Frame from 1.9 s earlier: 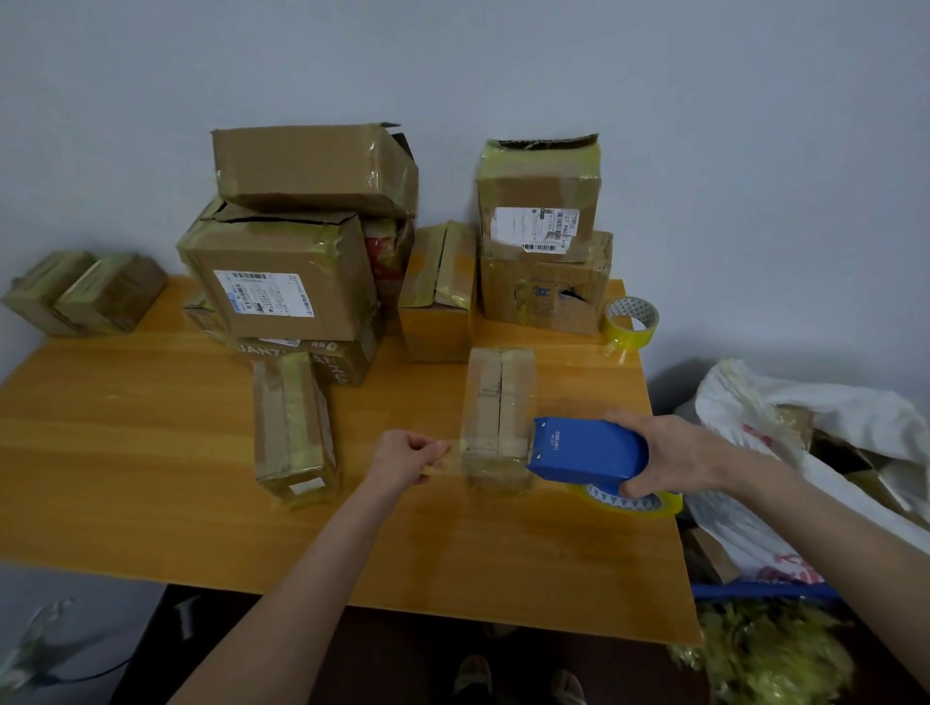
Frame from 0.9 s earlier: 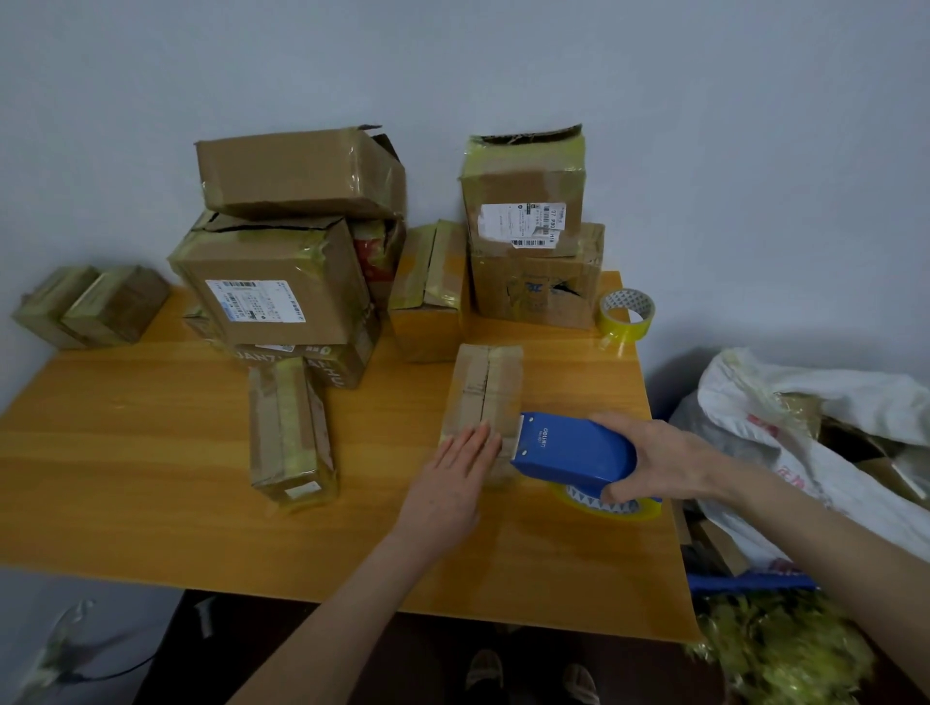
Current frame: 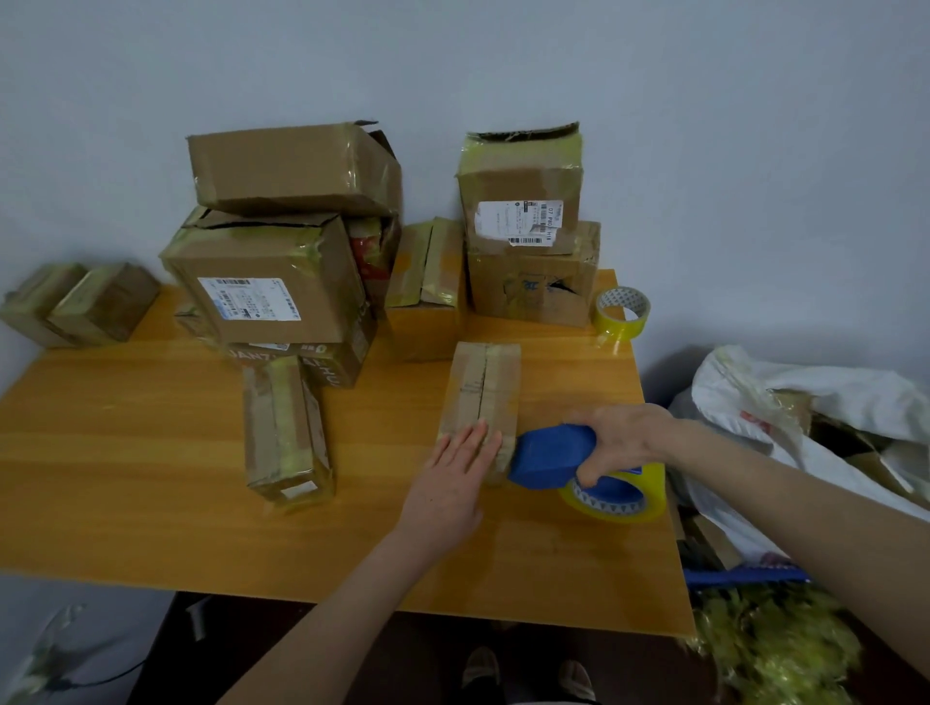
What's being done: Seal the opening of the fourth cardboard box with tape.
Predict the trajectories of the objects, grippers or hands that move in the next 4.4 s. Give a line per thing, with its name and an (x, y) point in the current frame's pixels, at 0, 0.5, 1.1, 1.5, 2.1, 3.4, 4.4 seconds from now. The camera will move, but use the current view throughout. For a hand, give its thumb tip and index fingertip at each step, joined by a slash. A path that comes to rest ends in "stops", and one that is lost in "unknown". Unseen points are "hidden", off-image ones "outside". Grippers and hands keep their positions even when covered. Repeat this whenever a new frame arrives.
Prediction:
blue tape dispenser with yellow roll: (581, 468) (598, 429) (579, 432) (588, 430) stops
small narrow cardboard box: (481, 408) (480, 407) (479, 408) (482, 405) (493, 406) (493, 404) (431, 419)
small narrow cardboard box with white sticker: (286, 430) (286, 430) (286, 430) (286, 430) (286, 430) (286, 430) (278, 412)
left hand: (481, 490)/(497, 419) (497, 476)/(498, 415) (418, 440)/(414, 403) (466, 433)/(439, 396) (467, 445)/(454, 433) (475, 421)/(461, 406) (306, 428)/(263, 417)
right hand: (580, 485)/(567, 448) (583, 419)/(595, 401) (583, 408)/(600, 413) (483, 435)/(526, 398) (513, 443)/(531, 402) (507, 420)/(527, 404) (434, 438)/(459, 418)

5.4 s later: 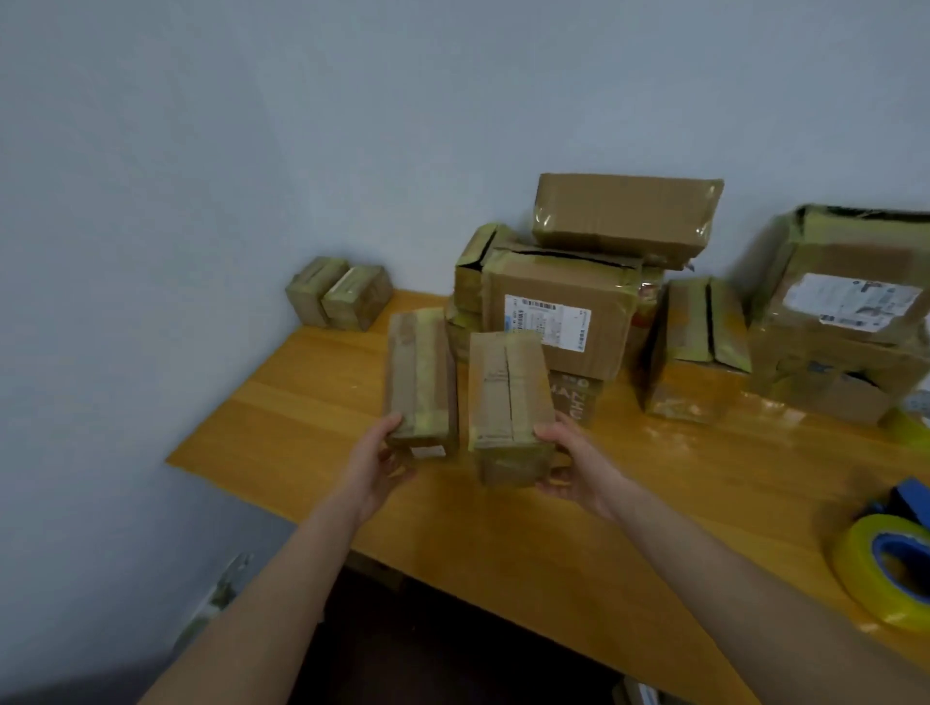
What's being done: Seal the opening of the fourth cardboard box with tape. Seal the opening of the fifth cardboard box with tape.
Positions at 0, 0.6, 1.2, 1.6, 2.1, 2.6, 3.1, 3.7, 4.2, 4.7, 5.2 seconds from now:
small narrow cardboard box: (510, 404) (384, 339) (339, 327) (315, 339) (311, 345) (296, 340) stops
small narrow cardboard box with white sticker: (421, 384) (270, 333) (251, 315) (261, 324) (256, 337) (249, 329) stops
wide flat cardboard box with shipping labels: (626, 218) (626, 218) (626, 218) (626, 218) (626, 218) (626, 218) (626, 218) (626, 218) (616, 212) (744, 226) (772, 377)
left hand: (403, 419)/(408, 423) (244, 356)/(255, 362) (217, 325)/(227, 336) (223, 325)/(230, 333) (226, 330)/(236, 313) (277, 325)/(287, 305) (412, 329)/(428, 304) (549, 278)/(556, 240) (555, 179)/(532, 174) (680, 167)/(627, 180) (704, 384)/(670, 396)
right hand: (525, 430)/(532, 413) (379, 345)/(393, 336) (314, 325)/(342, 328) (291, 334)/(314, 336) (287, 343)/(312, 341) (299, 333)/(336, 322) (424, 344)/(458, 315) (608, 288)/(651, 260) (673, 192)/(706, 191) (887, 212)/(881, 226) (899, 408)/(921, 412)

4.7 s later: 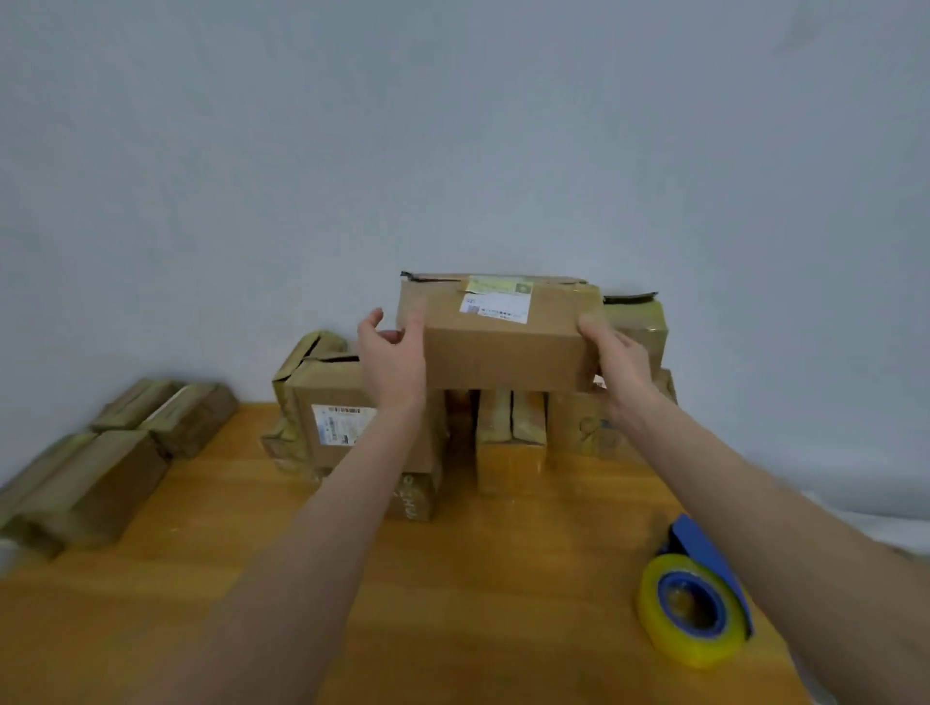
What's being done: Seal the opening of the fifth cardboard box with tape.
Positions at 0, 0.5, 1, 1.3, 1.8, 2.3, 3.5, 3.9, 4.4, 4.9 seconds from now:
wide flat cardboard box with shipping labels: (500, 331) (560, 468) (558, 566) (551, 587) (556, 581) (556, 581) (556, 581) (562, 597) stops
square cardboard box with yellow tape and torn label: (632, 331) (632, 331) (632, 331) (632, 331) (620, 471) (620, 464) (605, 452) stops
left hand: (410, 300)/(382, 308) (478, 487)/(455, 503) (482, 562)/(456, 570) (483, 540)/(434, 508) (557, 511)/(542, 476) (584, 442)/(561, 410) (529, 525)/(507, 482) (526, 610)/(492, 547) (524, 609)/(502, 555) (573, 634)/(535, 554)
right hand: (579, 319)/(584, 328) (630, 480)/(654, 476) (616, 555)/(641, 555) (609, 549)/(650, 553) (651, 493)/(685, 480) (676, 432)/(688, 441) (607, 502)/(626, 480) (606, 623)/(617, 534) (602, 617)/(610, 565) (638, 584)/(659, 550)

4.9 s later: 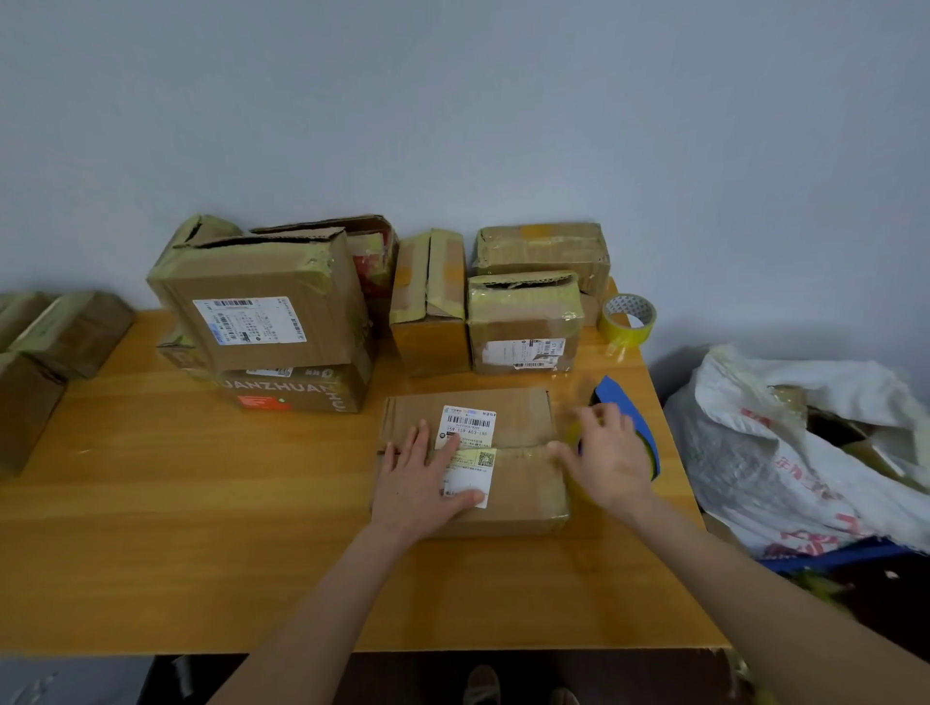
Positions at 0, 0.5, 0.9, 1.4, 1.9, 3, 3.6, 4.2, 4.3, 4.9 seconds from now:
blue tape dispenser with yellow roll: (618, 432) (603, 445) (609, 437) (485, 426) (474, 438) (484, 421) (462, 428) (475, 447) (472, 451) (469, 443)
wide flat cardboard box with shipping labels: (471, 461) (470, 461) (473, 463) (479, 480) (480, 485) (462, 487) stops
left hand: (486, 491)/(454, 427) (486, 497)/(439, 425) (474, 498)/(430, 425) (458, 506)/(438, 440) (447, 497)/(419, 447) (432, 362)/(451, 403) (414, 412)/(415, 410) (357, 434)/(356, 440) (357, 436)/(357, 442) (403, 450)/(383, 399)
right hand: (549, 441)/(572, 409) (616, 456)/(639, 457) (594, 426)/(613, 418) (507, 445)/(492, 394) (502, 458)/(481, 405) (531, 448)/(496, 386) (490, 450)/(465, 381) (499, 466)/(474, 398) (492, 472)/(470, 403) (484, 467)/(466, 398)

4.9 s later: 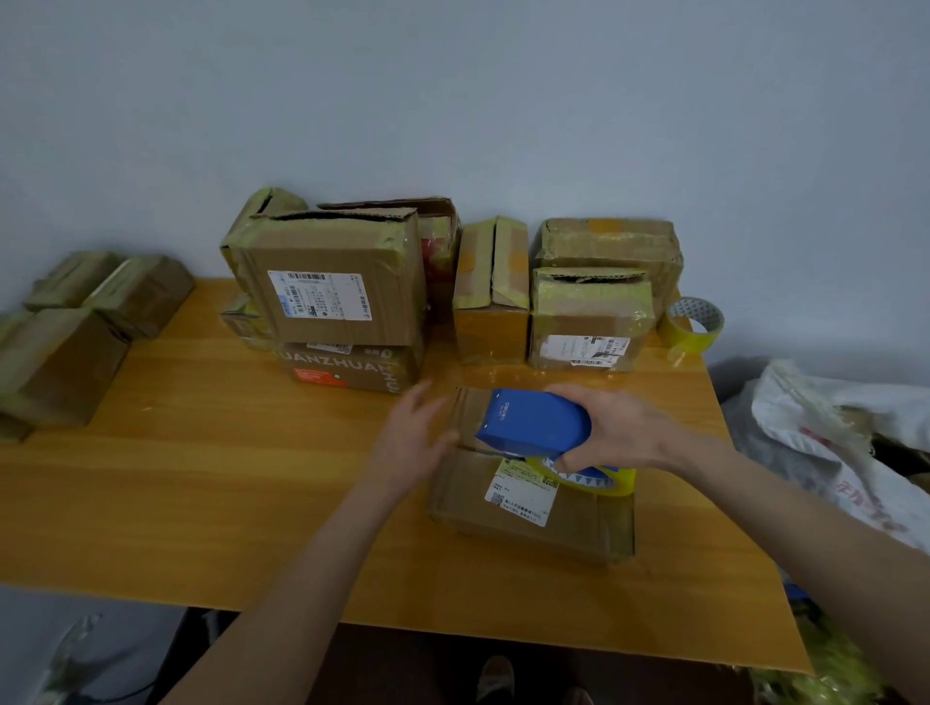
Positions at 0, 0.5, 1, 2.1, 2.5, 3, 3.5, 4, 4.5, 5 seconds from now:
blue tape dispenser with yellow roll: (552, 436) (551, 439) (552, 444) (596, 452) (615, 450) (612, 449) (605, 447) (605, 446) (626, 451) (657, 472)
left hand: (461, 436)/(443, 384) (482, 490)/(475, 412) (496, 487)/(476, 439) (519, 494)/(502, 438) (523, 491)/(496, 432) (540, 503)/(513, 439) (510, 488)/(452, 420) (550, 512)/(500, 430) (548, 508)/(508, 430) (593, 523)/(551, 435)
right hand: (552, 462)/(534, 390) (549, 464)/(544, 397) (546, 468)/(532, 405) (588, 467)/(574, 407) (610, 463)/(595, 407) (606, 469)/(595, 397) (594, 466)/(594, 400) (591, 464)/(593, 397) (627, 468)/(604, 409) (658, 494)/(633, 424)

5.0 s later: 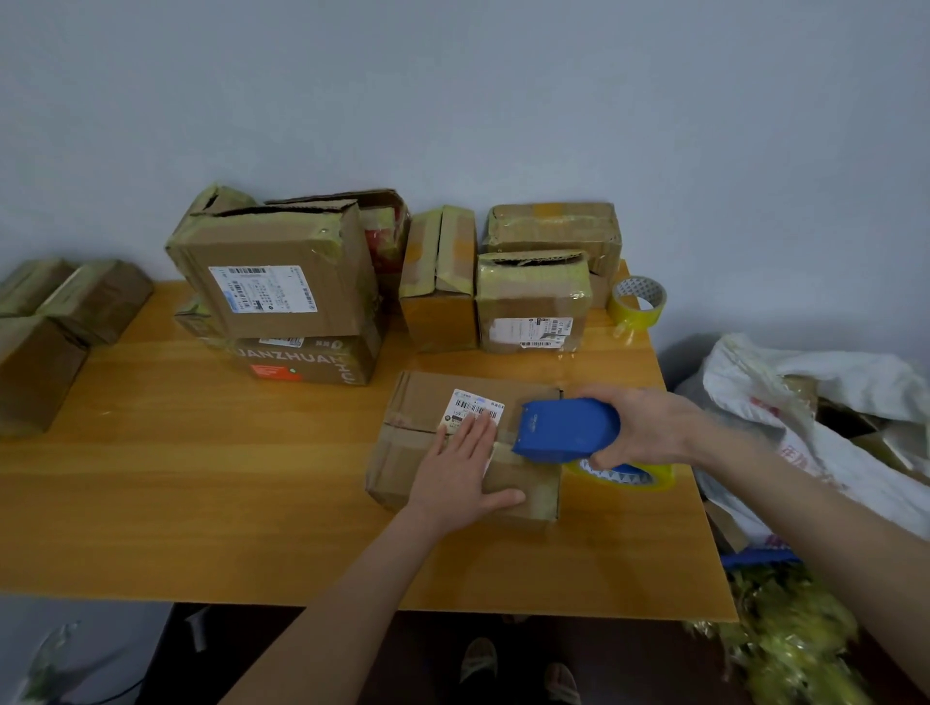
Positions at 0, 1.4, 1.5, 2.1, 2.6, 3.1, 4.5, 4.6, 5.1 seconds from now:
blue tape dispenser with yellow roll: (586, 440) (602, 445) (605, 445) (603, 452) (608, 471) (589, 479) (568, 381) (563, 385) (557, 377)
wide flat cardboard box with shipping labels: (465, 446) (444, 442) (443, 441) (435, 434) (446, 418) (443, 419) (471, 434) (471, 433) (479, 447)
left hand: (528, 492)/(494, 414) (542, 507)/(501, 417) (547, 502)/(503, 411) (522, 475)/(513, 416) (521, 478)/(522, 423) (515, 480)/(522, 429) (483, 440)/(454, 383) (484, 439)/(458, 387) (486, 426)/(470, 383)
right hand: (585, 461)/(565, 398) (610, 466)/(585, 401) (613, 466)/(590, 401) (608, 476)/(592, 411) (609, 486)/(591, 431) (568, 485)/(579, 459) (553, 397)/(569, 351) (550, 402)/(566, 356) (542, 391)/(564, 347)

